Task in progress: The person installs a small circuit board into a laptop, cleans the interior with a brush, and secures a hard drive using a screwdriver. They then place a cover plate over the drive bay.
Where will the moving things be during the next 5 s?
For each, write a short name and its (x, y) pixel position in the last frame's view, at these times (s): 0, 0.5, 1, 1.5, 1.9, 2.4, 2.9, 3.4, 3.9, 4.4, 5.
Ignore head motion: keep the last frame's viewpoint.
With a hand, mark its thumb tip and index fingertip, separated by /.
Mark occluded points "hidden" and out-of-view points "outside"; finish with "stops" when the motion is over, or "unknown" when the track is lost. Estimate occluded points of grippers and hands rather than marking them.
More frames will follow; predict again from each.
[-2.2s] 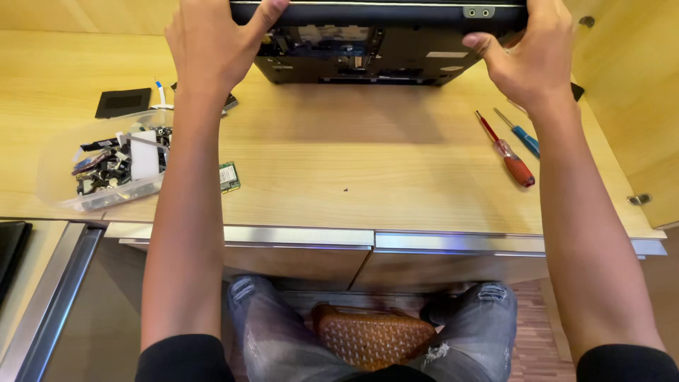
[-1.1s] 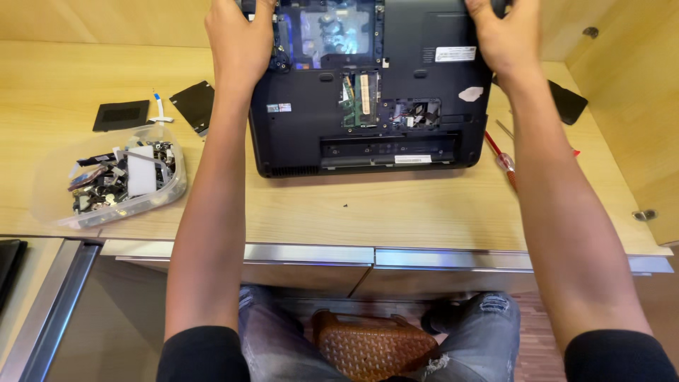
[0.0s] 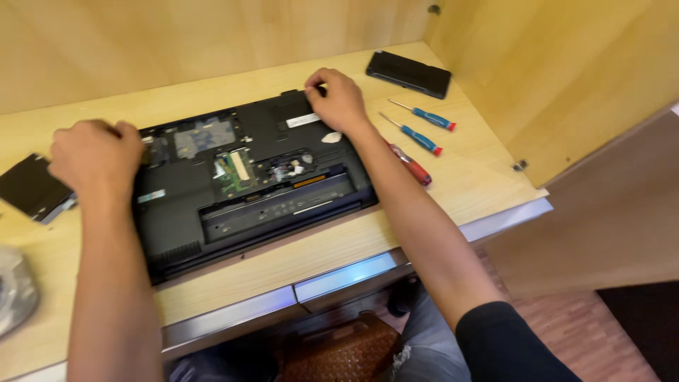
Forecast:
left hand: (117, 123)/(109, 136) (146, 198)/(113, 173) (150, 218)/(118, 195) (150, 218)/(123, 197) (149, 220)/(125, 197) (150, 221)/(126, 198) (148, 222)/(127, 198) (147, 224)/(127, 201) (148, 228)/(129, 205) (148, 230)/(129, 206) (61, 302)/(41, 287)
right hand: (310, 87)/(306, 88) (304, 89)/(306, 89) (218, 156)/(235, 116) (215, 178)/(215, 133) (225, 173)/(216, 135) (223, 174)/(216, 137) (220, 186)/(215, 135) (220, 181)/(216, 135) (217, 172)/(220, 136) (223, 163)/(224, 140) (228, 163)/(225, 142)

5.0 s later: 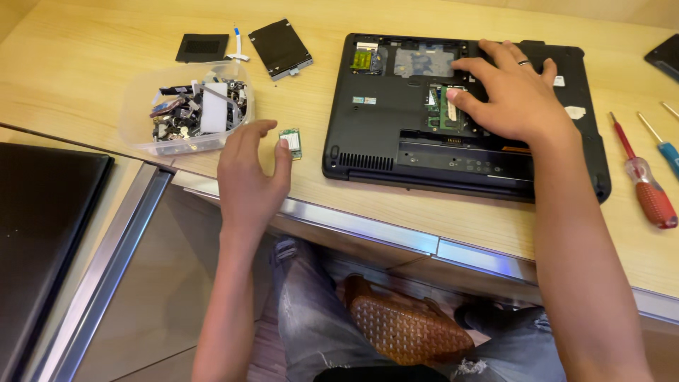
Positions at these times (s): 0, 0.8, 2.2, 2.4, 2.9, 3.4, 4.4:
small green circuit board with white label: (291, 143) (290, 143) (353, 28) (359, 47) (359, 54) (365, 58) (347, 46)
left hand: (283, 144)/(276, 125) (291, 156)/(285, 132) (341, 28)/(341, 32) (344, 41)/(344, 36) (343, 52)/(351, 34) (365, 62)/(360, 42) (345, 29)/(341, 28)
right hand: (452, 92)/(453, 70) (544, 52)/(543, 47) (528, 59)/(523, 56) (518, 64)/(518, 56) (508, 74)/(511, 61) (506, 75)/(506, 62) (503, 78)/(504, 65)

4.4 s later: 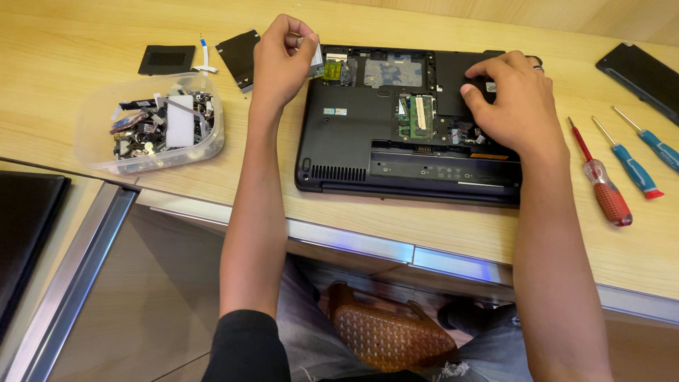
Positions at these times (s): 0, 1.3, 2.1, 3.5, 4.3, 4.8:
small green circuit board with white label: (315, 58) (335, 68) stops
left hand: (312, 41)/(308, 40) (326, 65)/(314, 75) (335, 77)/(338, 62) (336, 69)/(328, 59) (332, 75)/(330, 61) (332, 76)/(332, 56)
right hand: (468, 88)/(468, 76) (467, 89)/(468, 76) (466, 91)/(468, 77) (340, 81)/(339, 68) (335, 78)/(338, 53) (338, 78)/(339, 59)

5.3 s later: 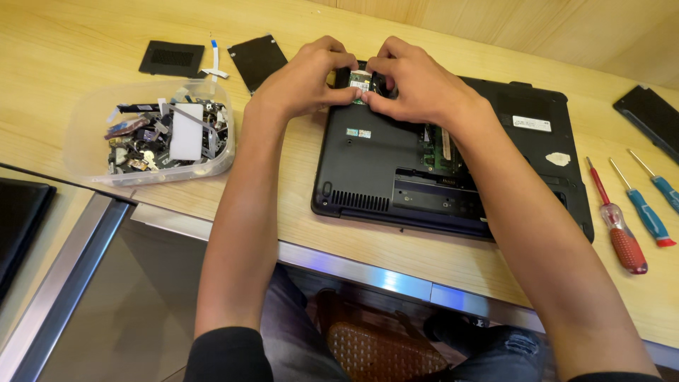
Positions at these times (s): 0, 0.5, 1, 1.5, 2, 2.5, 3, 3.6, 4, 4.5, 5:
paintbrush with orange handle: hidden hidden outside outside outside outside outside outside (497, 103) (458, 122) (633, 188)
left hand: (358, 92)/(355, 73) (350, 96)/(352, 75) (349, 95)/(349, 75) (345, 87)/(354, 70) (352, 87)/(358, 68) (356, 84)/(360, 70) (354, 85)/(357, 70) (350, 90)/(352, 76) (354, 88)/(353, 72) (352, 94)/(361, 74) (349, 93)/(356, 56)
right hand: (362, 96)/(370, 79) (368, 98)/(368, 79) (368, 97)/(371, 83) (369, 94)/(367, 75) (382, 84)/(384, 63) outside outside outside (516, 90)/(537, 108) (481, 115)/(497, 124) (621, 187)/(639, 218)

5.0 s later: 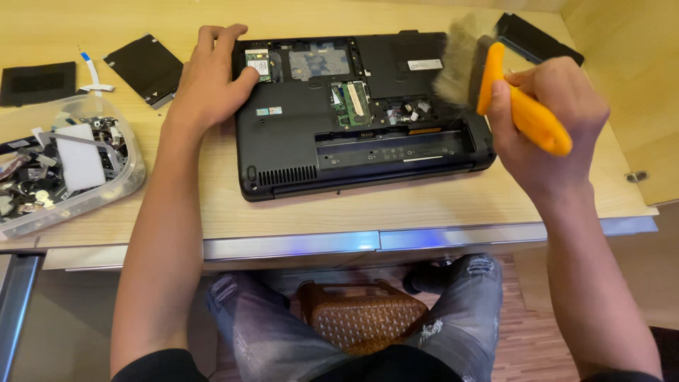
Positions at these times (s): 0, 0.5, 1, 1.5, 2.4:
paintbrush with orange handle: (499, 85) (407, 162) (401, 159) (475, 122) (366, 147)
right hand: (493, 89)/(514, 111) (412, 184)/(432, 168) (406, 167)/(413, 161) (459, 125)/(473, 124) (411, 149)/(411, 136)

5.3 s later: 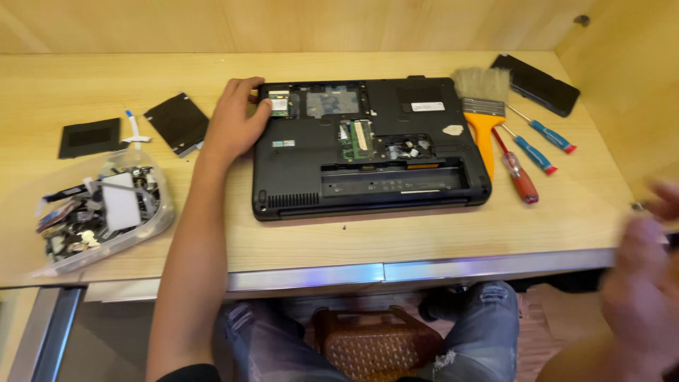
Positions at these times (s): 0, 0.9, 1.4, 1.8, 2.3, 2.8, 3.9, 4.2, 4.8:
black laptop: (369, 146) (369, 146) (369, 146) (369, 146) (369, 146) (369, 146) (354, 168) (353, 164) (346, 166)
tiny black screw: (344, 227) (344, 227) (335, 222) (269, 105) (270, 113) (274, 105) hidden hidden hidden
left hand: (267, 101)/(263, 80) (264, 101)/(263, 84) (266, 107)/(256, 80) (266, 108)/(256, 82) (267, 106)/(257, 83) (263, 102)/(253, 82) (281, 225)/(232, 224) (333, 245)/(287, 279) (421, 292)/(395, 308)
right hand: (651, 214)/(658, 188) (372, 215)/(366, 212) (335, 224)/(344, 228) (272, 110)/(268, 107) (271, 113)/(266, 109) (272, 102)/(269, 100) (414, 115)/(418, 115) (414, 100)/(414, 102) (435, 131)/(433, 131)

